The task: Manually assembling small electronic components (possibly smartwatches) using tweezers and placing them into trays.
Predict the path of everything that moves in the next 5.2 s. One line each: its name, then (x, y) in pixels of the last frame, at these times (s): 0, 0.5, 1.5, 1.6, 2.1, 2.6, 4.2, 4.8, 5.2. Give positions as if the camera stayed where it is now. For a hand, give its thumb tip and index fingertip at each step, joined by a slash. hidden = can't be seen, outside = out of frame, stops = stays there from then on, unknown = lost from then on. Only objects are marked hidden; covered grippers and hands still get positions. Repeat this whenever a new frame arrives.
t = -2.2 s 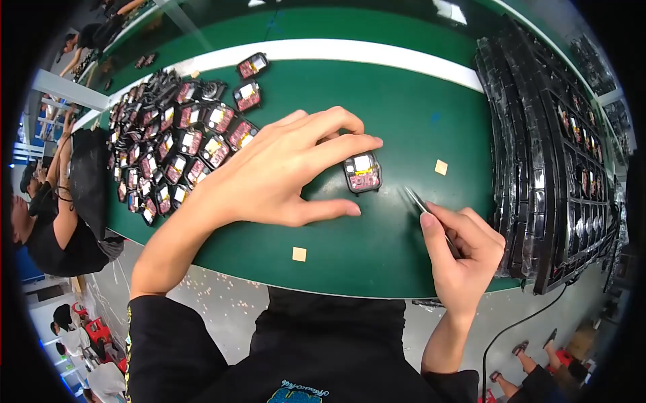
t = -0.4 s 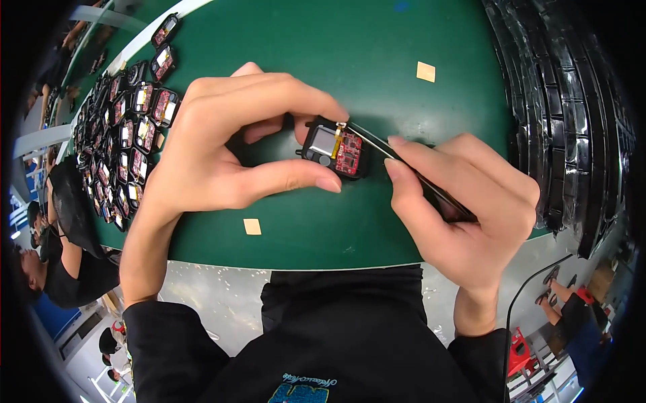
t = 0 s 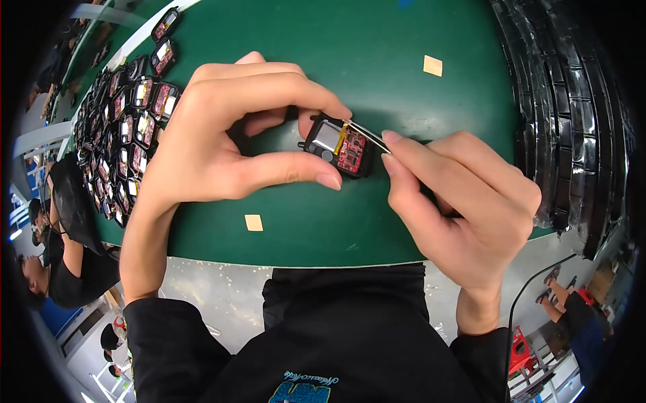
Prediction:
metal tweezers: (389, 151) (407, 174) (406, 171) (411, 161) (418, 162) (398, 134) (417, 155) (427, 130) (417, 95)
open smartwatch with red circuit board: (338, 145) (332, 160) (330, 150) (324, 149) (280, 73) hidden hidden hidden hidden
open smartwatch with red circuit board: hidden hidden hidden hidden hidden hidden (122, 53) (309, 116) (309, 116)
left hand: (316, 198)/(331, 113) (308, 213)/(328, 124) (308, 195)/(330, 125) (314, 191)/(337, 122) (293, 112)/(292, 39) unknown
right hand: (402, 163)/(393, 140) (410, 175)/(399, 157) (400, 170)/(399, 152) (410, 162)/(412, 141) (413, 164)/(411, 150) (395, 141)/(388, 126) (415, 157)/(418, 136) (427, 134)/(429, 121) (421, 98)/(415, 92)

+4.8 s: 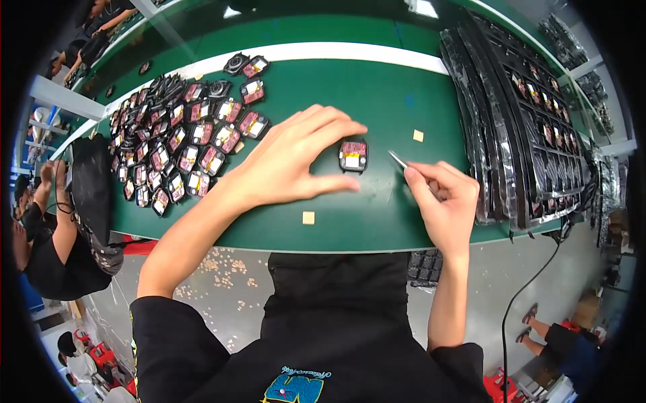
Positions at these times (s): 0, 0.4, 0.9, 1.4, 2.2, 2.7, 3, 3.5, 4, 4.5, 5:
metal tweezers: (410, 171) (405, 151) (374, 114) (376, 158) (380, 157) (374, 161) (370, 159) (378, 165) stops
open smartwatch with red circuit board: (353, 155) (353, 155) (346, 151) (336, 152) (335, 149) (337, 149) (338, 150) (332, 155) stops
left hand: (350, 180)/(363, 132) (358, 177)/(365, 122) (344, 172)/(349, 139) (329, 181)/(338, 141) (330, 180)/(335, 138) (330, 183)/(334, 138) (327, 185)/(334, 139) (322, 187)/(332, 143) stops
right hand: (410, 173)/(411, 166) (407, 152)/(404, 149) (378, 121)/(373, 116) (372, 156)/(368, 149) (377, 165)/(374, 150) (378, 167)/(371, 145) (376, 167)/(368, 147) (378, 171)/(370, 155) stops

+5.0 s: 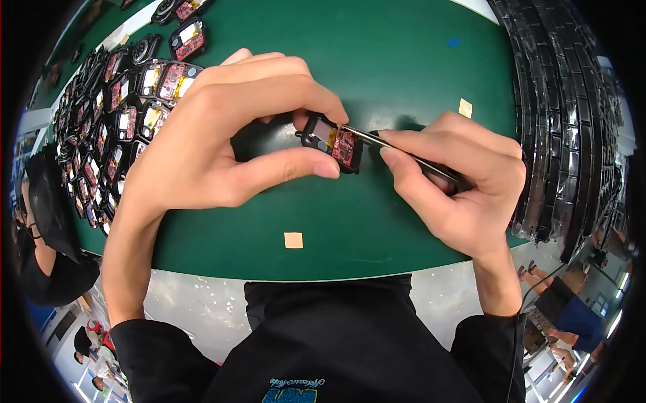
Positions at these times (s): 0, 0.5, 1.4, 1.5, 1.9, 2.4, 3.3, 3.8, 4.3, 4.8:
metal tweezers: (402, 154) (393, 158) (397, 84) (386, 79) (382, 88) (375, 92) (363, 100) (385, 113) (390, 74) (398, 40)
open smartwatch with red circuit board: (332, 141) (326, 142) (554, 152) (572, 156) (619, 172) (611, 190) (609, 204) (609, 204) (609, 204) hidden
open smartwatch with red circuit board: hidden hidden hidden hidden hidden hidden hidden hidden outside (315, 111)
black plastic compartment tray: (596, 117) (596, 117) (596, 117) (596, 117) (596, 117) (596, 117) (590, 143) (603, 132) stops
left hand: (313, 181)/(327, 118) (308, 178)/(321, 120) (281, 129)/(288, 91) (262, 106)/(270, 70) (579, 157)/(602, 124) (602, 182)/(609, 167) (560, 47)/outside unknown
right hand: (398, 156)/(388, 136) (391, 155)/(387, 143) (390, 91)/(391, 87) (374, 85)/(373, 73) (377, 100)/(379, 103) (370, 102)/(368, 82) (364, 110)/(365, 109) (379, 113)/(378, 109) (389, 78)/(383, 75) (398, 44)/(393, 42)

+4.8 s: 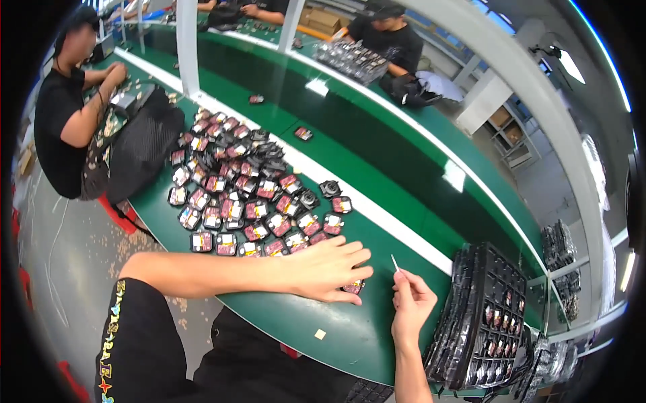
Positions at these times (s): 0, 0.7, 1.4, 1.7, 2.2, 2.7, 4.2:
metal tweezers: (399, 271) (389, 282) (366, 289) (367, 290) (367, 290) stops
open smartwatch with red circuit board: (352, 285) (348, 277) (345, 276) (345, 276) (346, 274) (338, 278) (339, 279)
left hand: (358, 302)/(359, 272) (328, 291)/(349, 271) (325, 290)/(349, 265) (324, 292)/(348, 263) (332, 293)/(350, 264) (316, 291)/(333, 261) (317, 291)/(332, 262)
right hand: (398, 273)/(396, 271) (386, 287)/(389, 277) (366, 293)/(367, 285) (367, 294)/(369, 285) (365, 293)/(367, 280) (363, 297)/(363, 287) (364, 298)/(363, 288)

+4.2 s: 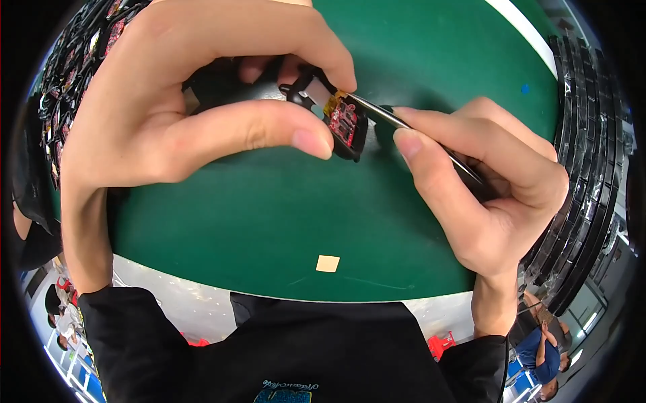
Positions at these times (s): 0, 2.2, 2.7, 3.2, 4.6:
metal tweezers: (414, 136) (401, 87) (404, 86) (409, 92) (458, 78)
open smartwatch with red circuit board: (331, 113) (619, 165) (619, 165) (619, 165) hidden
open smartwatch with red circuit board: (216, 36) (216, 36) (216, 36) (216, 36) (319, 51)
right hand: (416, 147)/(409, 121) (393, 92)/(384, 78) (398, 94)/(391, 74) (400, 94)/(397, 75) (459, 87)/(453, 72)

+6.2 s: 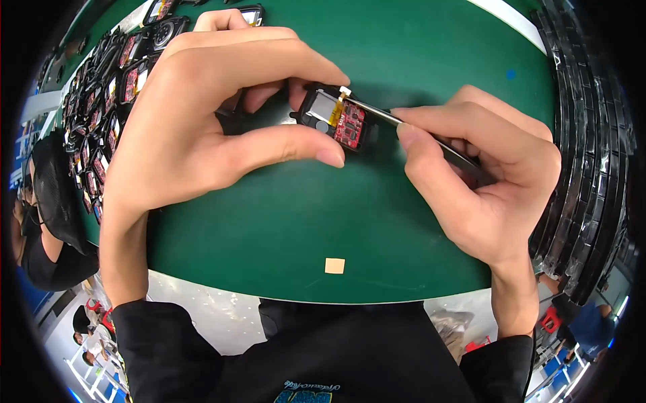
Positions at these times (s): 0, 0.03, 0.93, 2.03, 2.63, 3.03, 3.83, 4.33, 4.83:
metal tweezers: (414, 131) (414, 131) (413, 135) (409, 136) (410, 138) (428, 127) (392, 83) (404, 86) (416, 89)
open smartwatch with red circuit board: (334, 117) (334, 116) (327, 119) (325, 125) (328, 131) (330, 134) hidden hidden hidden
left hand: (312, 179)/(330, 87) (311, 178)/(329, 86) (303, 170)/(317, 88) (306, 173)/(323, 100) (306, 163)/(322, 102) (314, 161)/(335, 101) unknown
right hand: (417, 135)/(406, 115) (417, 135)/(405, 115) (420, 142)/(401, 120) (407, 137)/(391, 119) (404, 136)/(389, 117) (424, 131)/(415, 115) (396, 92)/(388, 88) (376, 93)/(371, 46) (409, 87)/(402, 72)

